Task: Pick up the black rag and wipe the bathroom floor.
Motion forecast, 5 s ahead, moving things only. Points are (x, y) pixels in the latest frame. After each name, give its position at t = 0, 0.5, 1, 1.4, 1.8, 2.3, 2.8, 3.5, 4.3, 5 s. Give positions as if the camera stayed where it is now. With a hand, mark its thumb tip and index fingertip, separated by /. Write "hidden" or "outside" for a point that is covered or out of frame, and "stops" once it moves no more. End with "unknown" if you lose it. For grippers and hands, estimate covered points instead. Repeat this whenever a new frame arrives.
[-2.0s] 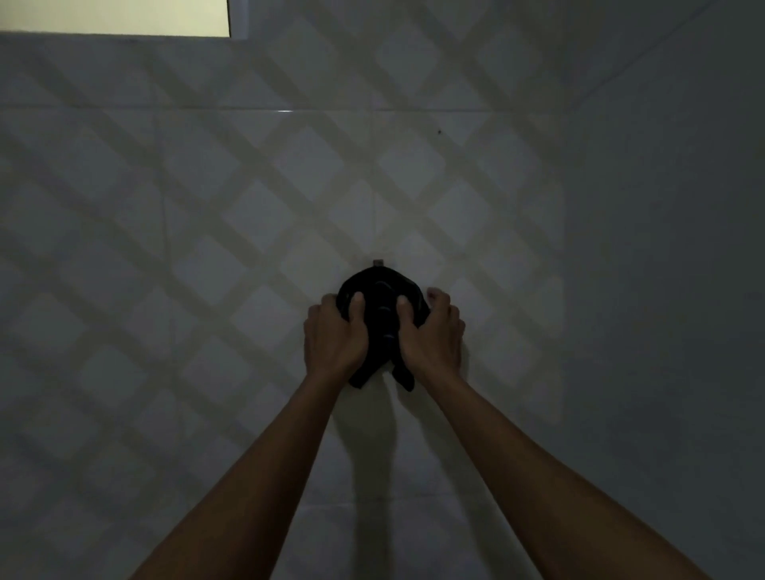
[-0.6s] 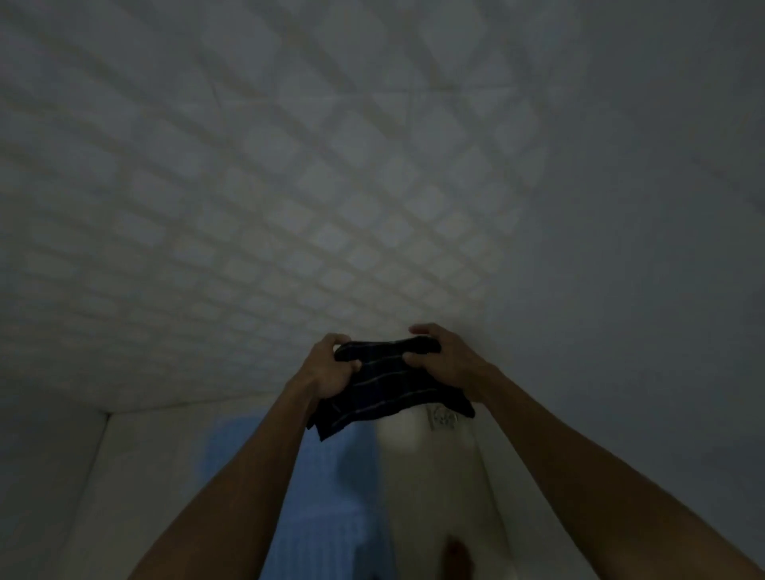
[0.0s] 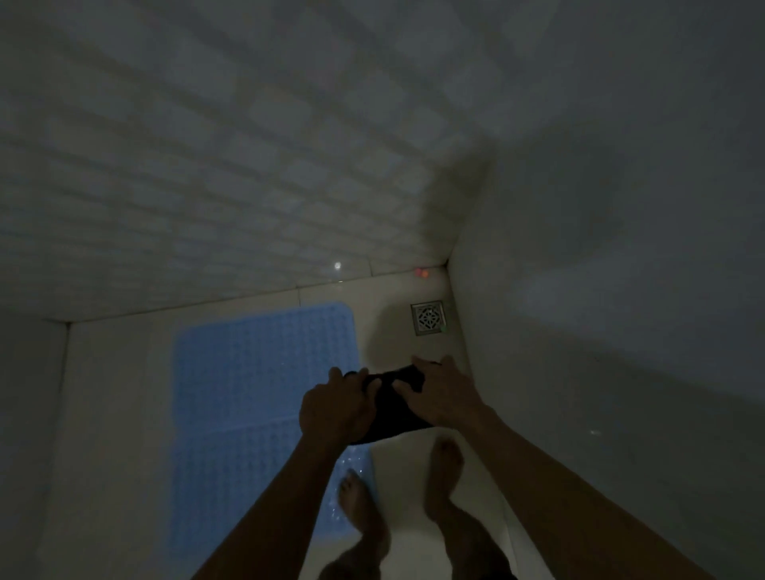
black striped rag: (390, 404) (391, 385) (377, 341) (370, 301) (369, 294) (369, 296) (371, 307) (372, 334) (376, 360) (383, 402)
left hand: (377, 380)/(365, 363) (380, 364)/(371, 359) (368, 327)/(361, 322) (361, 292)/(354, 285) (361, 287)/(354, 282) (364, 293)/(355, 280) (366, 304)/(355, 291) (366, 329)/(354, 317) (370, 356)/(359, 341) (378, 400)/(364, 384)
right hand: (392, 381)/(413, 356) (397, 373)/(410, 368) (380, 334)/(389, 321) (373, 296)/(381, 282) (373, 289)/(379, 276) (373, 292)/(381, 276) (375, 303)/(383, 287) (376, 331)/(383, 313) (379, 358)/(389, 339) (387, 399)/(396, 377)

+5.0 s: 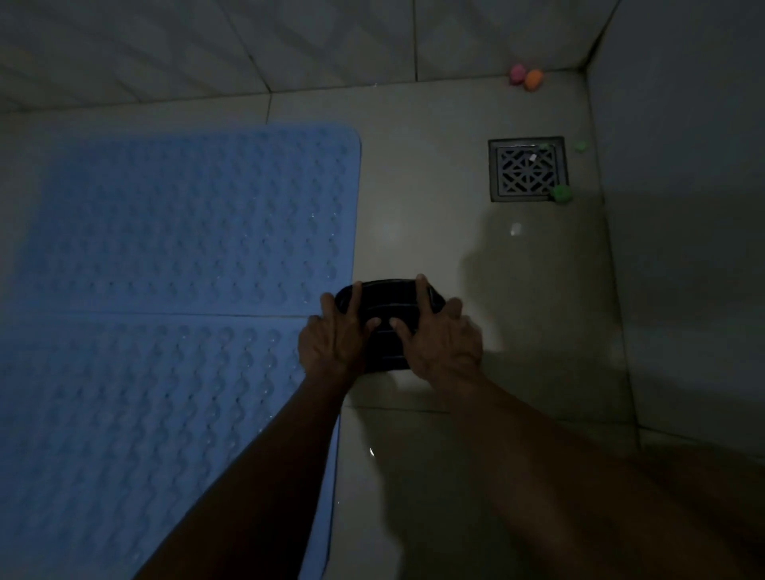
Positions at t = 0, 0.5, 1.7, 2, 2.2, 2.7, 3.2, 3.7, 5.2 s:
black striped rag: (387, 323) (382, 380) (366, 551) outside outside outside outside outside outside
left hand: (377, 315)/(353, 277) (369, 371)/(346, 330) (355, 537)/(335, 480) outside/(323, 529) outside/(315, 551) outside outside outside outside
right hand: (397, 316)/(428, 273) (386, 379)/(421, 332) (375, 562)/(416, 503) outside/(412, 549) outside/(406, 569) outside outside outside outside

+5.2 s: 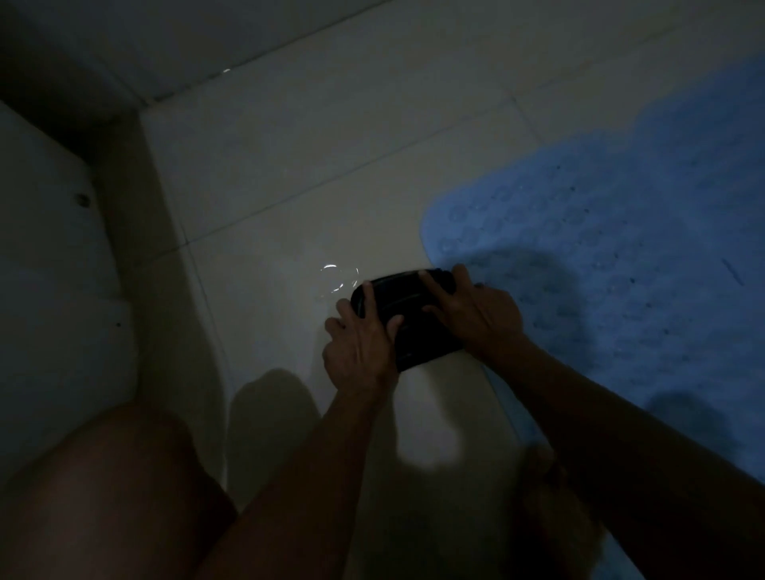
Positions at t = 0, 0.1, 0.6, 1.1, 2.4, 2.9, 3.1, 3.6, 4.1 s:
black striped rag: (412, 318) (405, 304) (388, 257) (390, 207) (506, 132) (564, 113) (591, 99) (645, 72) (668, 57)
left hand: (395, 312)/(362, 281) (390, 299)/(355, 270) (378, 254)/(338, 230) (375, 196)/(345, 169) (505, 113)/(503, 74) (564, 92)/(566, 57) (589, 82)/(591, 47) (644, 57)/(650, 23) (668, 42)/(675, 12)
right hand: (429, 308)/(432, 282) (423, 290)/(425, 262) (409, 235)/(404, 202) (407, 195)/(415, 165) (507, 148)/(532, 146) (584, 121)/(605, 121) (610, 100)/(651, 89) (669, 71)/(714, 58) (695, 53)/(737, 44)

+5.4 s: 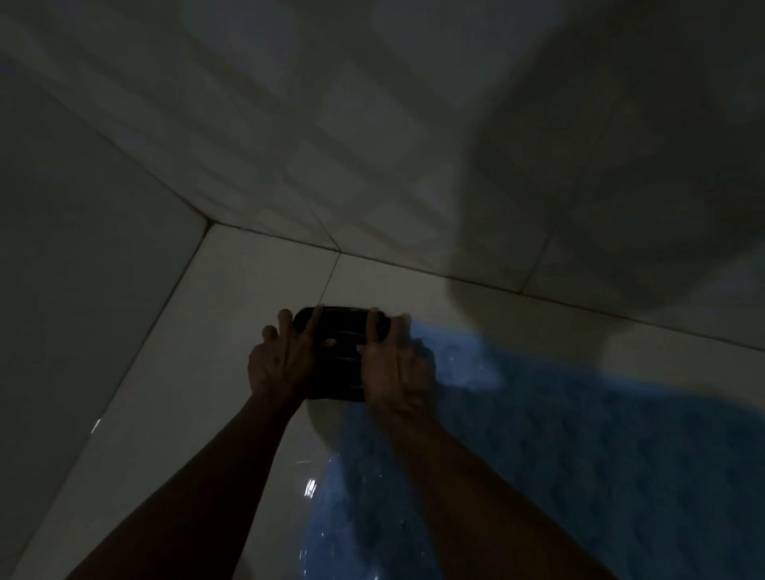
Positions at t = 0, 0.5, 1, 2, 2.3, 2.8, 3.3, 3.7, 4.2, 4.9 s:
black striped rag: (342, 352) (360, 323) (375, 302) (475, 326) (513, 339) (623, 367) (758, 403) outside outside outside
left hand: (330, 334)/(316, 299) (351, 305)/(332, 272) (364, 284)/(348, 257) (457, 307)/(434, 274) (499, 318)/(471, 282) (608, 347)/(569, 304) (748, 379)/(696, 330) outside outside outside
right hand: (356, 369)/(379, 328) (382, 316)/(398, 281) (396, 312)/(400, 276) (495, 325)/(517, 288) (542, 335)/(563, 296) (659, 363)/(680, 321) outside outside outside outside

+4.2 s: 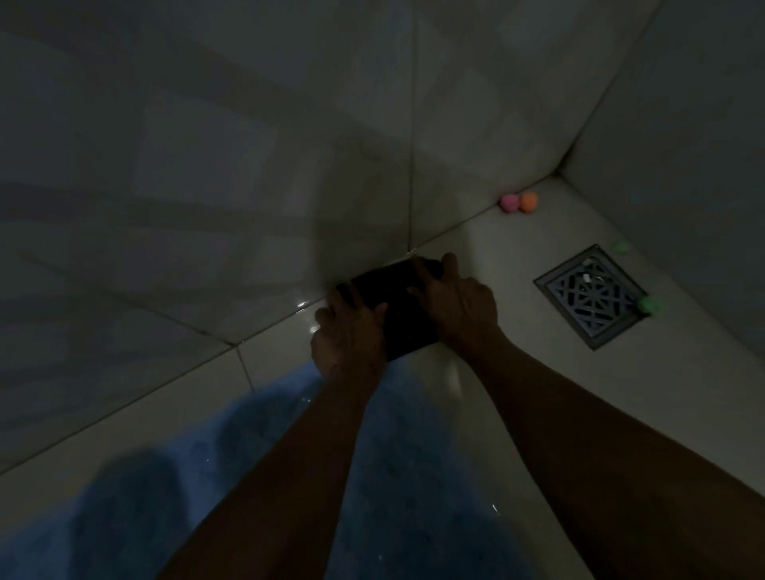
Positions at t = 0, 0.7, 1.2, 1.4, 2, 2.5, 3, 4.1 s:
black striped rag: (397, 306) (502, 344) (479, 360) (458, 339) (546, 262) hidden hidden hidden
left hand: (380, 302)/(343, 285) (487, 331)/(455, 293) (457, 334)/(435, 306) (436, 317)/(416, 283) (509, 218)/(476, 173) unknown
right hand: (411, 287)/(417, 251) (528, 331)/(545, 303) (511, 342)/(535, 309) (492, 319)/(516, 285) (621, 214)/(664, 170) unknown

